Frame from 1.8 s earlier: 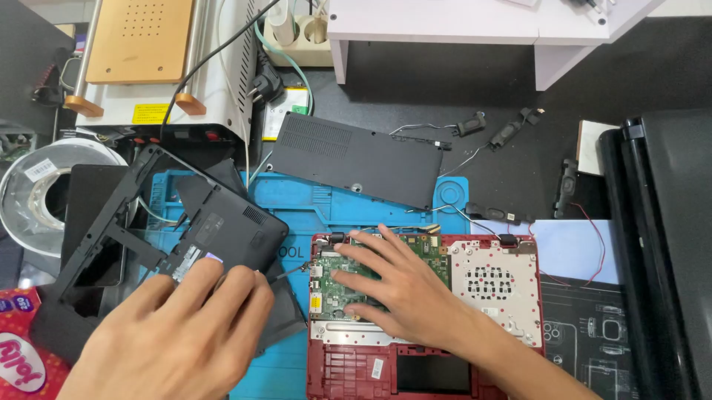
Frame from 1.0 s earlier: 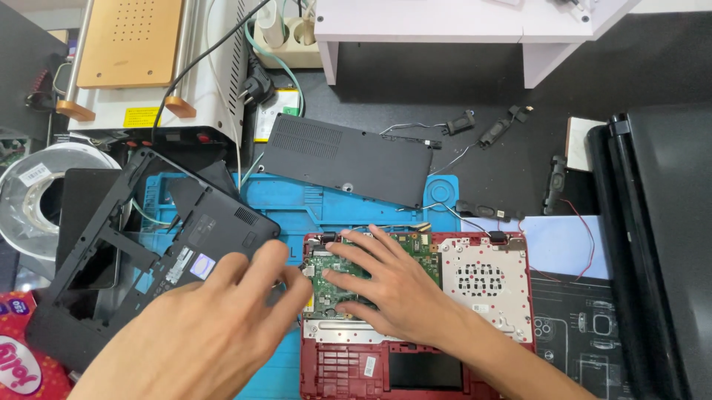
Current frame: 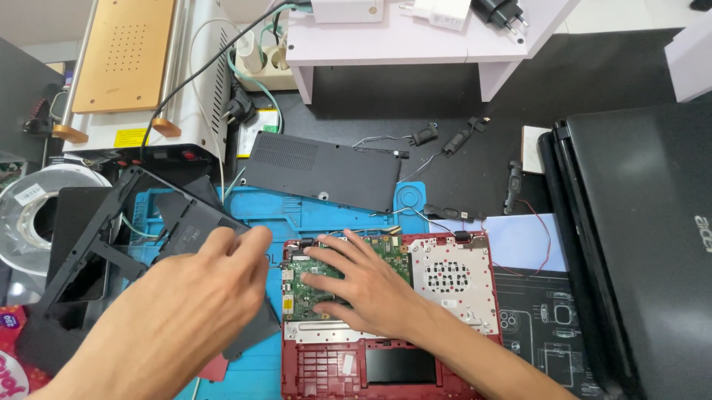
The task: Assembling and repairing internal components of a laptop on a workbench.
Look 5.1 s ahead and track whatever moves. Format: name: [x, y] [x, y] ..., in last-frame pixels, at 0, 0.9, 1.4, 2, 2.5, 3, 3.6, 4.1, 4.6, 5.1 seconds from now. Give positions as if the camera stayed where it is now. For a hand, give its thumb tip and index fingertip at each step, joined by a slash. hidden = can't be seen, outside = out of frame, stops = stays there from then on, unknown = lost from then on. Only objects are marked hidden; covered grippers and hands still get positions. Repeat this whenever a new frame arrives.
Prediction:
black speaker module with red wire: [513, 187] [513, 187] [511, 182] [510, 176] [502, 202] [547, 188] [522, 222] [467, 276] [493, 298] [472, 294]
black speaker module with white sticker: [452, 213] [452, 213] [452, 213] [452, 213] [452, 213] [375, 268] [275, 339] [295, 373] [302, 356] [296, 357]
screwdriver with black and blue handle: [271, 267] [264, 281] [265, 274] [272, 269] [247, 263] stops
left hand: [212, 338]/[249, 272] [265, 310]/[256, 309] [272, 301]/[253, 291] [259, 299]/[255, 293] [352, 293]/[331, 256] [491, 275]/[494, 250] [280, 336]/[284, 328] [278, 335]/[286, 330] [273, 362]/[275, 337] [275, 379]/[274, 371]
right hand: [317, 313]/[305, 280] [423, 212]/[435, 154] [504, 179]/[483, 149] [504, 187]/[512, 143] [512, 209]/[526, 142] [556, 211]/[593, 88] [529, 225]/[539, 215] [471, 282]/[483, 275] [495, 297]/[505, 297] [474, 301]/[484, 296]

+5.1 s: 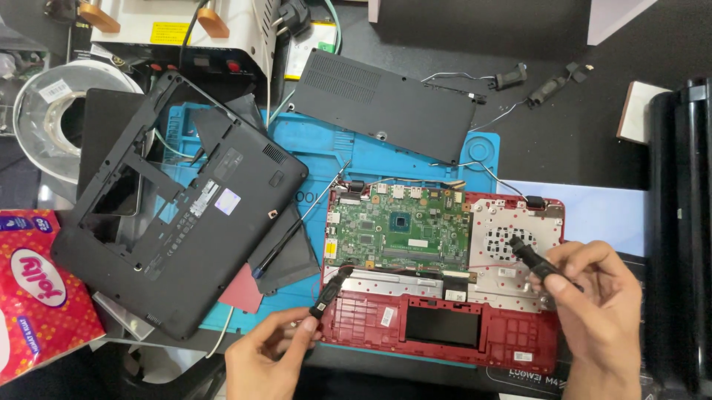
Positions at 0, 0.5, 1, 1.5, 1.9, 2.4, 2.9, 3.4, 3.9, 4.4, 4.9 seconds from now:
black speaker module with red wire: [543, 267] [509, 276] [488, 279] [486, 278] [487, 278] [489, 278] [490, 278] [491, 277] [518, 285] [526, 291] [527, 290]
black speaker module with white sticker: [327, 296] [328, 305] [322, 303] [322, 307] [325, 309] [326, 311] [326, 311] [322, 304] [293, 301] [329, 317] [311, 304]
left hand: [311, 322]/[309, 313] [312, 335]/[311, 335] [311, 335]/[312, 336] [312, 339]/[313, 341] [319, 334]/[319, 345] [307, 333]/[315, 337] [322, 346]/[315, 334] [307, 341]/[303, 336] [255, 302]/[256, 292] [328, 281]/[333, 268] [328, 313]/[310, 279]
right hand: [554, 280]/[569, 277] [521, 286]/[532, 260] [497, 287]/[488, 262] [496, 287]/[488, 263] [497, 288]/[489, 262] [498, 288]/[491, 264] [498, 288]/[493, 262] [501, 286]/[494, 262] [529, 292]/[523, 271] [533, 296]/[531, 274] [533, 293]/[531, 273]

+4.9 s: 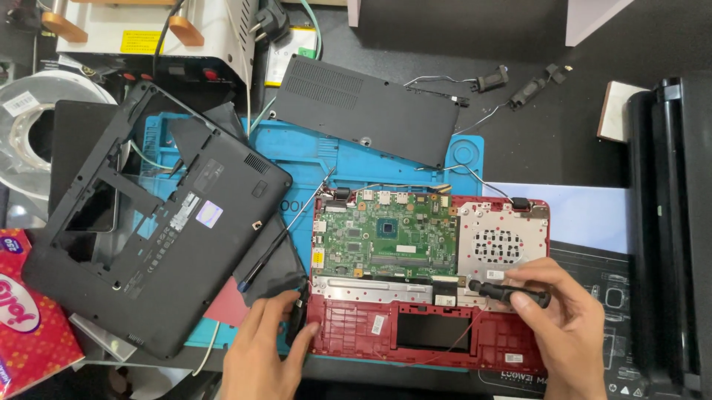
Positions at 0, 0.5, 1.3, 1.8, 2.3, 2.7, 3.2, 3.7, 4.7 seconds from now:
black speaker module with red wire: [508, 293] [507, 290] [506, 293] [506, 294] [508, 295] [505, 294] [503, 292] [510, 270] [510, 270]
black speaker module with white sticker: [297, 317] [311, 309] [314, 313] [314, 311] [314, 311] [312, 311] [314, 313] [319, 315] [322, 318]
left hand: [314, 326]/[295, 292] [307, 320]/[300, 296] [317, 315]/[305, 306] [320, 315]/[313, 298] [322, 315]/[310, 300] [324, 315]/[312, 298] [322, 319]/[316, 300] [314, 326]/[316, 298] [312, 330]/[315, 289]
right hand: [515, 296]/[512, 276] [514, 295]/[511, 274] [515, 298]/[513, 276] [514, 298]/[512, 277] [514, 299]/[512, 278] [513, 299]/[511, 278] [507, 297]/[507, 275] [438, 306]/[443, 285] [328, 349]/[326, 300]

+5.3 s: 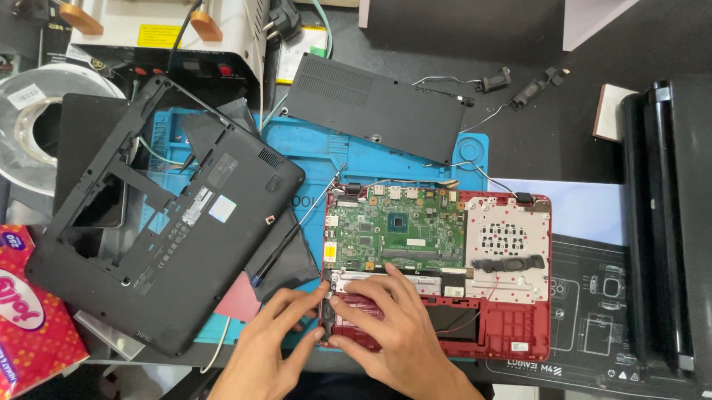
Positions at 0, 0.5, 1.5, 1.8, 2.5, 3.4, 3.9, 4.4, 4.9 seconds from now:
left hand: [318, 335]/[324, 287] [313, 332]/[326, 281] [320, 322]/[328, 281] [329, 311]/[329, 279] [330, 296]/[333, 271] [332, 297]/[332, 271] [331, 296]/[331, 271] [331, 290]/[330, 270] [331, 276]/[323, 267]
right hand: [336, 346]/[337, 306] [335, 338]/[338, 303] [334, 338]/[339, 298] [348, 319]/[350, 279] [345, 284]/[348, 271] [346, 277]/[352, 273] [350, 279]/[352, 270] [346, 275]/[350, 270] [345, 274]/[351, 273]

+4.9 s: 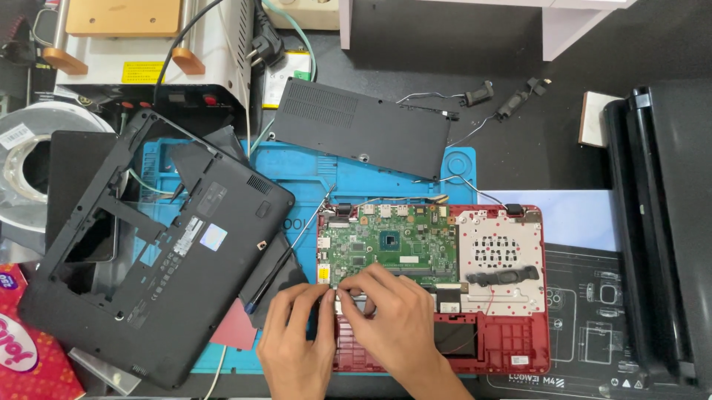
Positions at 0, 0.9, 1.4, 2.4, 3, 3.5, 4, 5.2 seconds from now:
red laptop chassis with green motherboard: [432, 288] [432, 288] [432, 288] [432, 288] [428, 290] [436, 267] [435, 236] [428, 234]
black speaker module with red wire: [503, 277] [503, 277] [503, 277] [503, 277] [503, 277] [503, 277] [503, 277] [531, 240]
black speaker module with white sticker: hidden [327, 342] [329, 339] [317, 312] [316, 305] [323, 283] [331, 253] [314, 281]
left hand: [329, 295]/[321, 286] [331, 299]/[325, 289] [332, 302]/[327, 288] [331, 293]/[321, 276] [337, 288]/[303, 254] [343, 264]/[311, 232] [352, 237]/[331, 208] [330, 290]/[332, 264]
right hand: [342, 292]/[348, 290] [344, 291]/[348, 288] [344, 291]/[348, 286] [371, 289]/[376, 275] [511, 266]/[562, 211] [525, 243]/[566, 191] [531, 236]/[547, 194] [523, 261]/[551, 242]

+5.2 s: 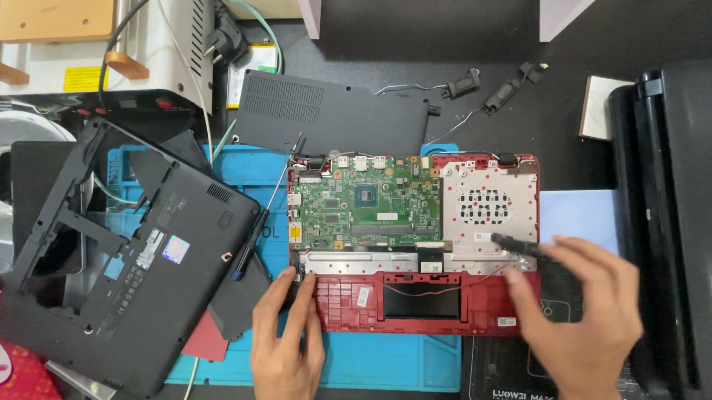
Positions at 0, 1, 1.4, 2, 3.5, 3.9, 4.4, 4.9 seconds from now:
black speaker module with white sticker: [294, 292] [301, 277] stops
left hand: [311, 301]/[310, 276] [363, 313]/[369, 274] [367, 312]/[376, 272] [386, 310]/[379, 264] [385, 304]/[394, 268] [362, 305]/[382, 264] [353, 300]/[370, 260] [332, 308]/[350, 269]
right hand: [514, 270]/[543, 249] [427, 285]/[430, 274] [427, 275]/[435, 269] [449, 282]/[456, 273] [452, 298]/[459, 293] stops

